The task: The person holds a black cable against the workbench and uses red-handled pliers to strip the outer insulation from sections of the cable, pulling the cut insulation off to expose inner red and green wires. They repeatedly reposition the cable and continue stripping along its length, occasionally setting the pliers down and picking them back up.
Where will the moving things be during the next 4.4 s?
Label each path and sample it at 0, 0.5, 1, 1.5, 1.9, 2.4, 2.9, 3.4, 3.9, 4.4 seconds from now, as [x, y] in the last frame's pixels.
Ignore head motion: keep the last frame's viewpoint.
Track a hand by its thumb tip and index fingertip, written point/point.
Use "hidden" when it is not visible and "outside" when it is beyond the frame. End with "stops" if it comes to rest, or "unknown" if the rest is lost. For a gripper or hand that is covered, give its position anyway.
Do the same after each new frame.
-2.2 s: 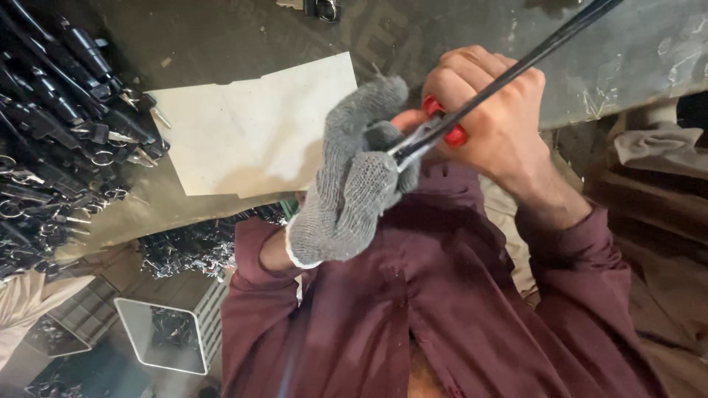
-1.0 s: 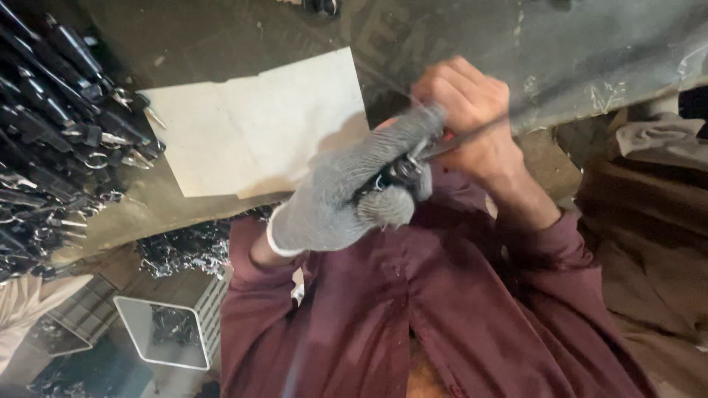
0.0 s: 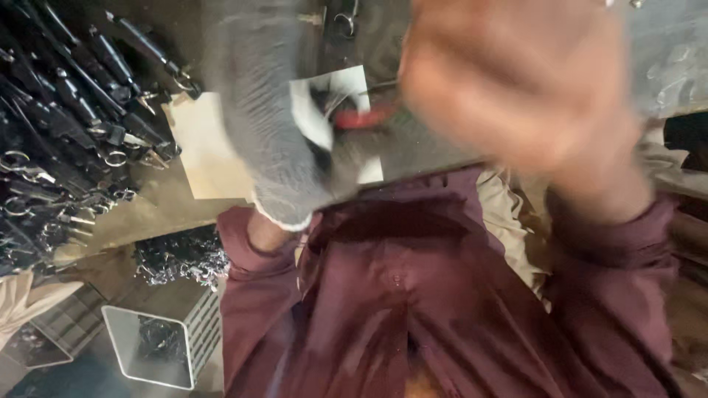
black cable with key switch: [393, 102] [351, 149] [297, 171] [522, 208] [356, 55] [313, 139] [292, 147] [327, 54] [271, 129] [359, 52]
left hand: [371, 110]/[335, 67] [359, 126]/[367, 96] [370, 181]/[362, 172] [468, 230]/[489, 209] [367, 107]/[382, 75] [376, 134]/[372, 104] [406, 151]/[365, 99] [415, 137]/[409, 105] [394, 161]/[402, 132] [397, 147]/[394, 107]
right hand: [442, 69]/[459, 47] [352, 167]/[332, 183] [380, 196]/[392, 160] [648, 229]/[609, 216] [429, 85]/[437, 63] [438, 105]/[453, 90] [426, 140]/[423, 108] [423, 121]/[408, 102] [394, 155]/[390, 161] [416, 119]/[420, 103]

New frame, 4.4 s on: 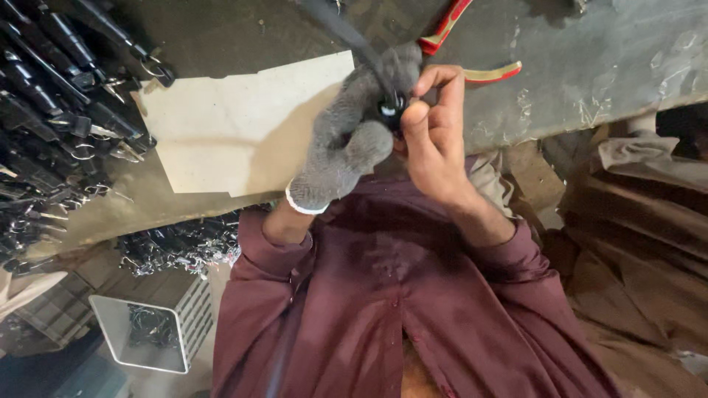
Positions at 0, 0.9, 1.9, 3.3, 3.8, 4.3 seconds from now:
red-handled pliers: [436, 55] [450, 108] [437, 130] [426, 121] [436, 54] [436, 54]
black cable with key switch: [348, 33] [442, 63] [536, 71] [480, 52] hidden hidden
left hand: [388, 137]/[386, 94] [410, 173]/[387, 102] [408, 157]/[379, 104] [399, 138]/[374, 83] [191, 71]/[47, 23] [332, 118]/[269, 44]
right hand: [409, 107]/[413, 89] [434, 115]/[433, 91] [411, 124]/[436, 112] [402, 126]/[417, 97] unknown

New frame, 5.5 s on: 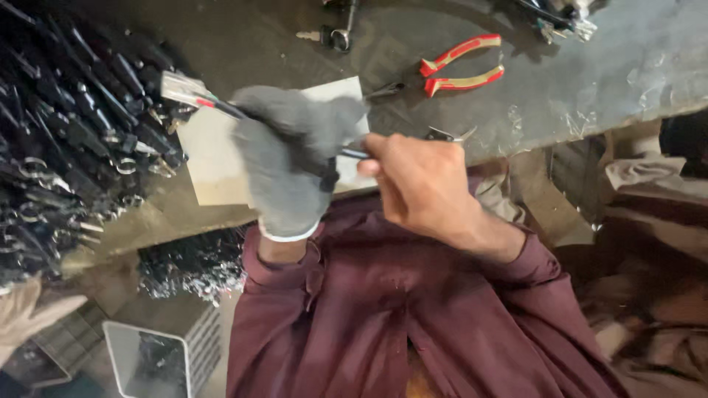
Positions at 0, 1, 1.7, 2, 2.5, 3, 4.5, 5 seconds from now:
black cable with key switch: [337, 149] [382, 72] [289, 123] [283, 142] [257, 131] [328, 80] [303, 103] [317, 93]
left hand: [261, 138]/[303, 131] [356, 140]/[390, 118] [388, 155]/[377, 127] [385, 159]/[362, 132] [400, 155]/[382, 140] [389, 150]/[356, 100] [385, 154]/[350, 109] [400, 168]/[404, 135]

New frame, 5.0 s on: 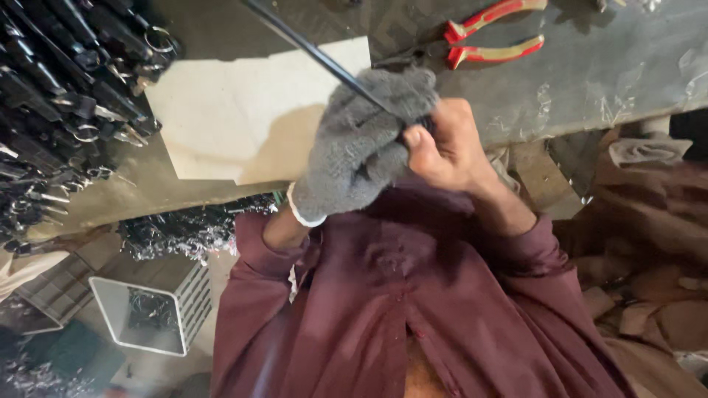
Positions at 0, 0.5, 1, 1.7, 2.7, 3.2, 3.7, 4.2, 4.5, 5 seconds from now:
red-handled pliers: [456, 44] [456, 44] [455, 43] [439, 111] [434, 134] [439, 130] [433, 71] [451, 51] stops
black cable with key switch: [315, 53] [349, 43] [395, 30] [478, 63] [462, 58] [520, 111] [257, 105] hidden hidden hidden
black cable with key switch: hidden hidden hidden hidden hidden hidden hidden hidden [493, 32] [326, 194]
left hand: [409, 150]/[416, 112] [410, 152]/[414, 131] [365, 114]/[382, 88] [380, 129]/[386, 92] [383, 143]/[379, 108] [410, 196]/[423, 132] [292, 127]/[268, 79] [341, 101]/[298, 36] [426, 135]/[427, 107] [388, 87]/[408, 53]
right hand: [409, 131]/[401, 123] [406, 156]/[383, 118] [430, 97]/[475, 27] [395, 108]/[440, 92] [420, 137]/[433, 112] [377, 129]/[420, 107] [402, 104]/[446, 46] [515, 70]/outside [697, 57]/outside [379, 213]/[370, 187]

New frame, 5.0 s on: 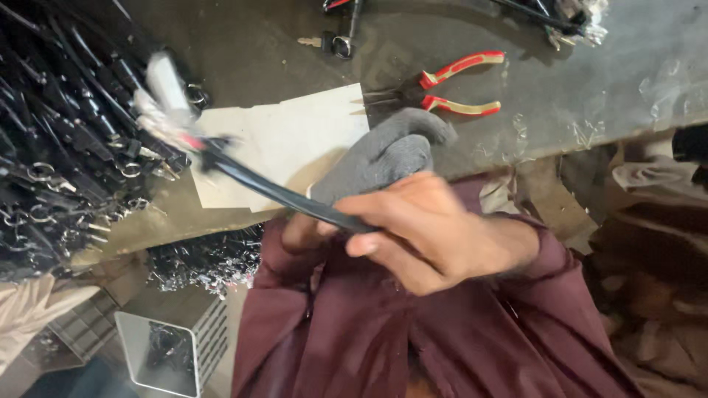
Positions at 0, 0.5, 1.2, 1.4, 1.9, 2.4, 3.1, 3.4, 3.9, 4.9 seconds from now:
black cable with key switch: [326, 214] [373, 138] [385, 74] [341, 116] [279, 147] [361, 101] [412, 81] [404, 90] [348, 130] [502, 123]
left hand: [377, 122]/[396, 94] [392, 178]/[391, 153] [353, 141]/[388, 121] [370, 143]/[370, 119] [390, 161]/[366, 134] [411, 171]/[394, 142] [408, 153]/[396, 108] [410, 175]/[415, 137] [399, 221]/[407, 191] [407, 164]/[405, 128]
right hand: [372, 229]/[363, 206] [414, 172]/[429, 140] [507, 68]/[506, 38] [401, 156]/[389, 138] [413, 148]/[407, 119] [409, 171]/[409, 134] [417, 148]/[405, 142] [416, 156]/[396, 153] [409, 222]/[381, 191] [429, 145]/[427, 134]

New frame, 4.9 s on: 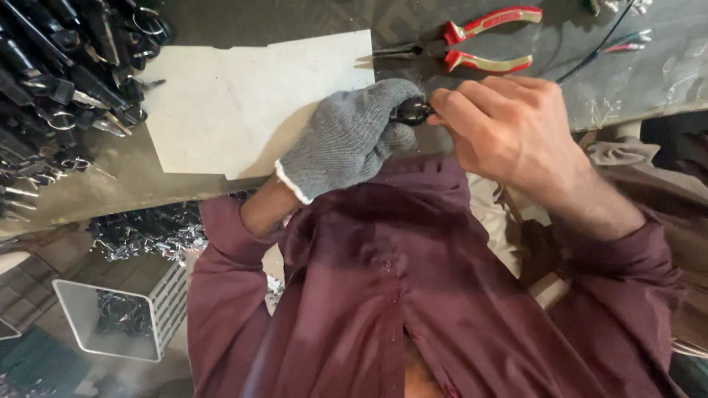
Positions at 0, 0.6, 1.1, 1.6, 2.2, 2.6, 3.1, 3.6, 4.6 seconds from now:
red-handled pliers: [454, 48] [454, 48] [531, 55] [438, 94] [443, 105] [434, 125] [425, 135] [436, 157] [446, 71]
black cable with key switch: [520, 94] [419, 48] [454, 63] [539, 99] [491, 71] [473, 68] [465, 61] [509, 151] hidden
left hand: [405, 133]/[408, 91] [347, 114]/[373, 94] [374, 108]/[398, 86] [374, 131]/[384, 93] [407, 176]/[403, 101] [404, 149]/[383, 85] [388, 136]/[385, 85] [402, 217]/[415, 151] [346, 84]/[297, 19]
right hand: [437, 113]/[439, 101] [404, 85]/[423, 42] [453, 97]/[475, 70] [409, 81]/[426, 66] [395, 95]/[433, 81] [410, 116]/[431, 103] [414, 138]/[434, 122] [392, 141]/[416, 123] unknown

